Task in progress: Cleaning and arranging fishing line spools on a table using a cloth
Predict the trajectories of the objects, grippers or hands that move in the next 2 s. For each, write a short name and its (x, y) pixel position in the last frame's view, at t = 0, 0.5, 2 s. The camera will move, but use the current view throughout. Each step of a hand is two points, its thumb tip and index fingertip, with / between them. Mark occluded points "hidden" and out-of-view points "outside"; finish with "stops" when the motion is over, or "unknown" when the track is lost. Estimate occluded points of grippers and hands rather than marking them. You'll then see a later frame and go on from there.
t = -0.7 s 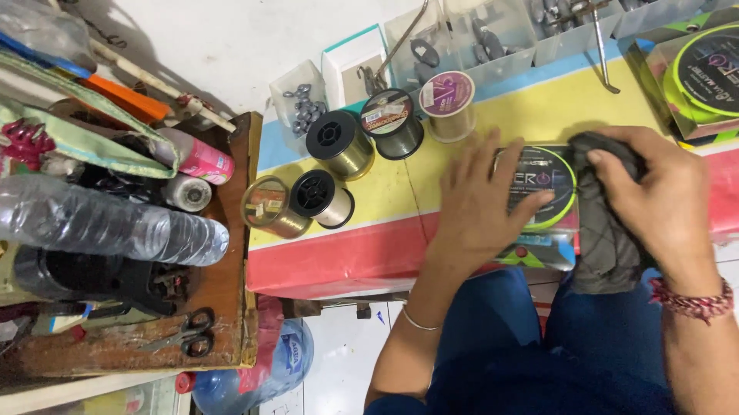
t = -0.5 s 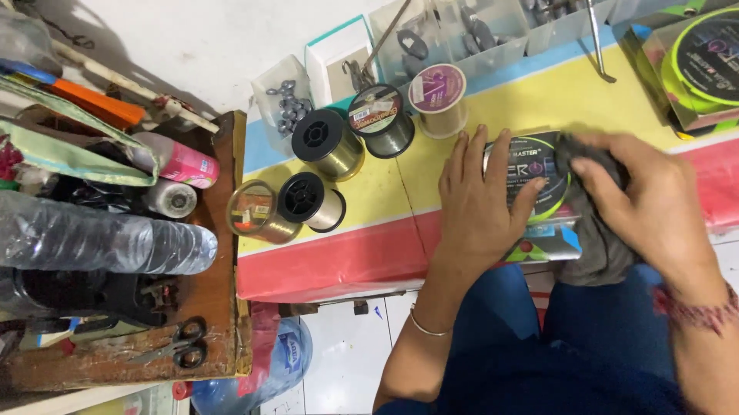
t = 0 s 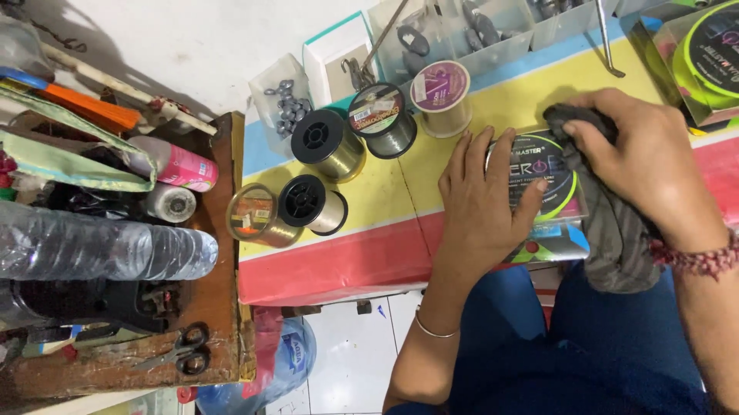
dark gray cloth: (608, 205) (591, 252) (624, 210)
left hand: (538, 182)/(513, 134) (534, 179)/(507, 134) (485, 192)/(493, 159)
right hand: (573, 130)/(573, 108) (599, 239)/(602, 207) (635, 189)/(637, 150)

